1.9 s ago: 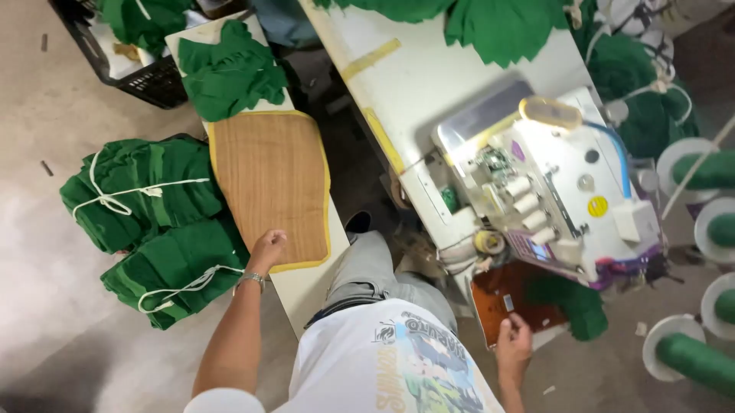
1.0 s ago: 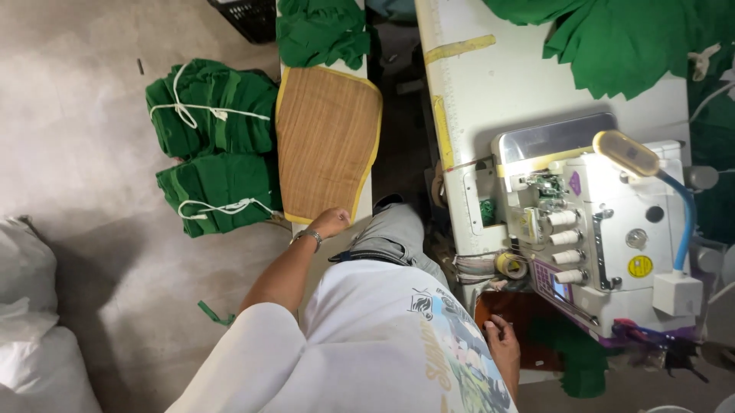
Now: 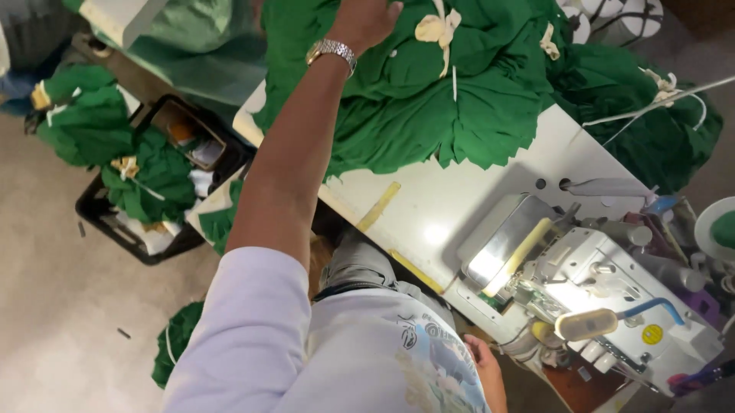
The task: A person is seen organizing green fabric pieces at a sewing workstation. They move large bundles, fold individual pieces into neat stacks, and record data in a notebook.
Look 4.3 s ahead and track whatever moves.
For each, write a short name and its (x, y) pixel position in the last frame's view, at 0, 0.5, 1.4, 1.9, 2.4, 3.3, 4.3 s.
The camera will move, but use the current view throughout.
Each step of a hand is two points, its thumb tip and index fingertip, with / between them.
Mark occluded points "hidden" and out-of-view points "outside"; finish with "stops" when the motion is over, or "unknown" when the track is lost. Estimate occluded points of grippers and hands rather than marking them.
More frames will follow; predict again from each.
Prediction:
large bundle of green fabric pieces: (419, 75) (395, 89) (402, 89) stops
green and white tie strip with yellow tag: hidden outside (398, 8) outside outside (408, 12) (421, 25)
left hand: (401, 8)/outside (402, 62)/(380, 62) (400, 41)/(398, 45) outside (437, 21)/(424, 24) (412, 37)/(418, 29) (399, 34)/(393, 36)
right hand: (466, 346)/(465, 337) (434, 182)/(435, 179) (406, 64)/(418, 50) (411, 63)/(427, 47) (411, 63)/(425, 48) (411, 63)/(428, 45) (413, 63)/(436, 47)

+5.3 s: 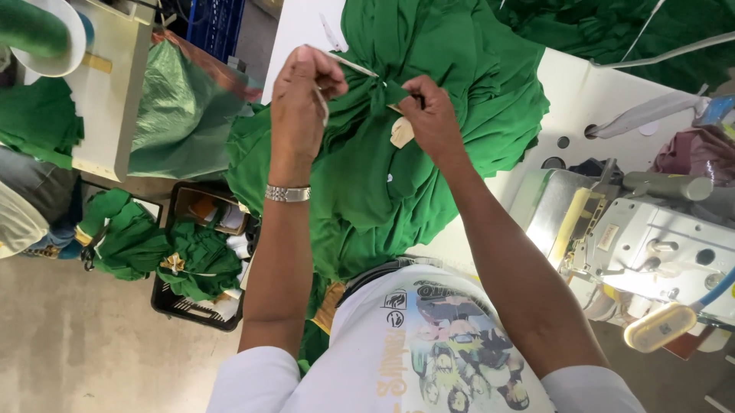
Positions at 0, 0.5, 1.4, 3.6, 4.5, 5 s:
large bundle of green fabric pieces: (388, 135) (388, 135) (388, 135) (406, 111) (403, 121) (391, 126)
green and white tie strip with yellow tag: (373, 78) (376, 88) (437, 198) hidden hidden hidden
left hand: (305, 53)/(331, 75) (294, 76)/(320, 93) (340, 175)/(335, 164) (338, 8)/outside (304, 55)/(303, 52) (309, 114)/(299, 85)
right hand: (404, 97)/(401, 98) (489, 285)/(474, 327) (480, 255)/(468, 253) (469, 191)/(500, 179) (450, 159)/(466, 162) (455, 159)/(455, 162)

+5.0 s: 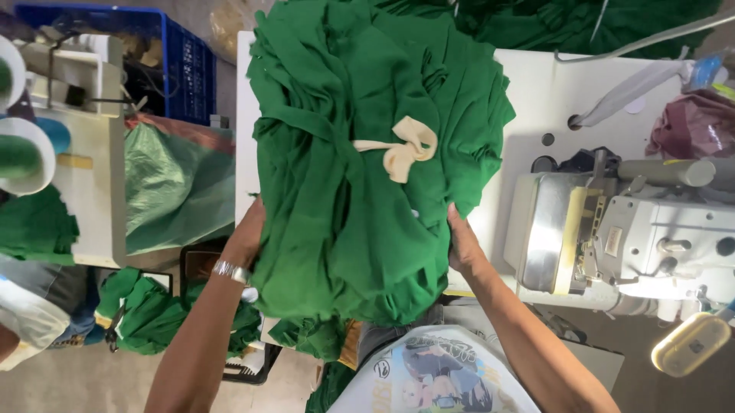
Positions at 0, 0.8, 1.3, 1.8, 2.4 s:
large bundle of green fabric pieces: (370, 161) (358, 130) (378, 138) stops
green and white tie strip with yellow tag: hidden (326, 163) (413, 237) (440, 239) (447, 228)
left hand: (274, 184)/(263, 153) (441, 133)/(426, 102) (386, 246)/(387, 221) (367, 235)/(346, 220) (380, 268)/(375, 263)
right hand: (433, 192)/(437, 189) (380, 285)/(372, 308) (539, 341)/(545, 357) (519, 333)/(514, 337) (503, 317)/(499, 308)

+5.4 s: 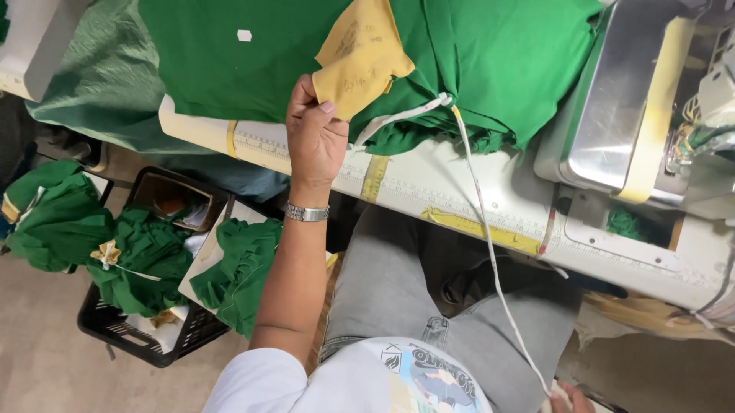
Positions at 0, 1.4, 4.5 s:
green and white tie strip with yellow tag: (448, 101) (451, 108) outside
left hand: (332, 105)/(326, 97) (229, 46)/(207, 39) (717, 402)/(684, 382)
right hand: (553, 391)/(558, 384) (460, 181)/(463, 165) outside

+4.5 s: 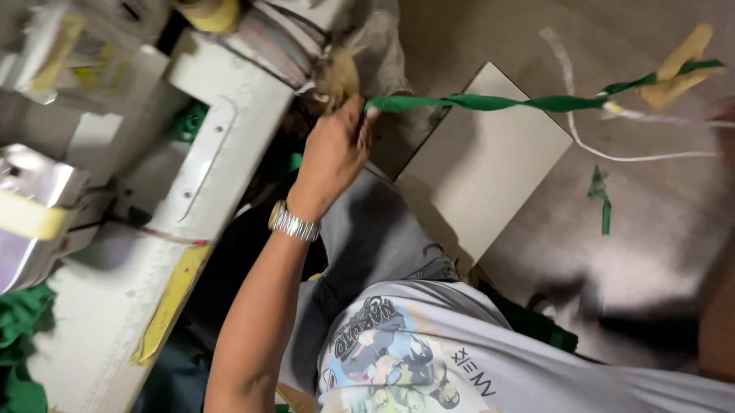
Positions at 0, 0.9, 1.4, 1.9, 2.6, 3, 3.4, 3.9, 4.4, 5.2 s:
green and white tie strip with yellow tag: (603, 103) (448, 184) stops
left hand: (375, 113)/(363, 125) (322, 144)/(325, 126) (338, 212)/(333, 198) (349, 225)/(344, 211) (332, 202)/(329, 186) (364, 144)/(362, 125) (349, 63)/(333, 20) outside outside (332, 20)/outside
right hand: (712, 118)/(702, 109) (498, 194)/(498, 187) outside outside outside outside outside outside outside outside

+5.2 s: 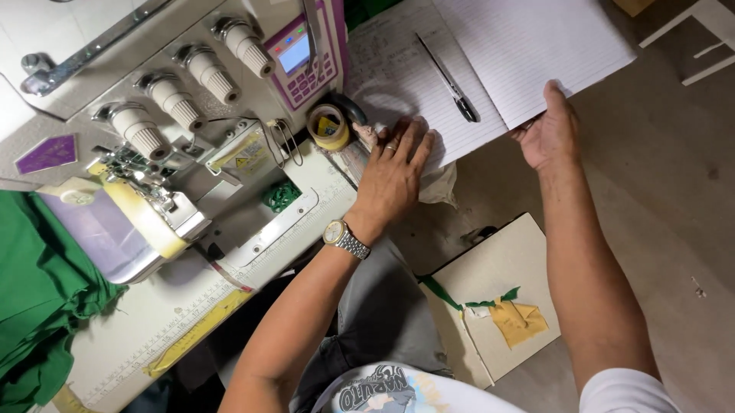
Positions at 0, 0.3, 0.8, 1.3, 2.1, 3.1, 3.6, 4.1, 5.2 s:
notebook with red-brown cover: (471, 69) (434, 83) stops
pen with black cap: (448, 80) (448, 80) (436, 43) (473, 32) (467, 31) (445, 39) (472, 27) (466, 37) (459, 39)
left hand: (414, 167)/(431, 135) (416, 171)/(431, 132) (413, 170)/(429, 131) (416, 169)/(428, 134) (420, 201)/(426, 146) (421, 193)/(424, 146) (417, 201)/(424, 146) stops
right hand: (557, 78)/(536, 88) (530, 112)/(524, 136) (447, 57)/(441, 46) (435, 38)/(435, 45) (424, 58)/(411, 60) (416, 62)/(410, 71) (440, 47)/(432, 43) (430, 61)/(425, 60) (429, 65)/(420, 65)

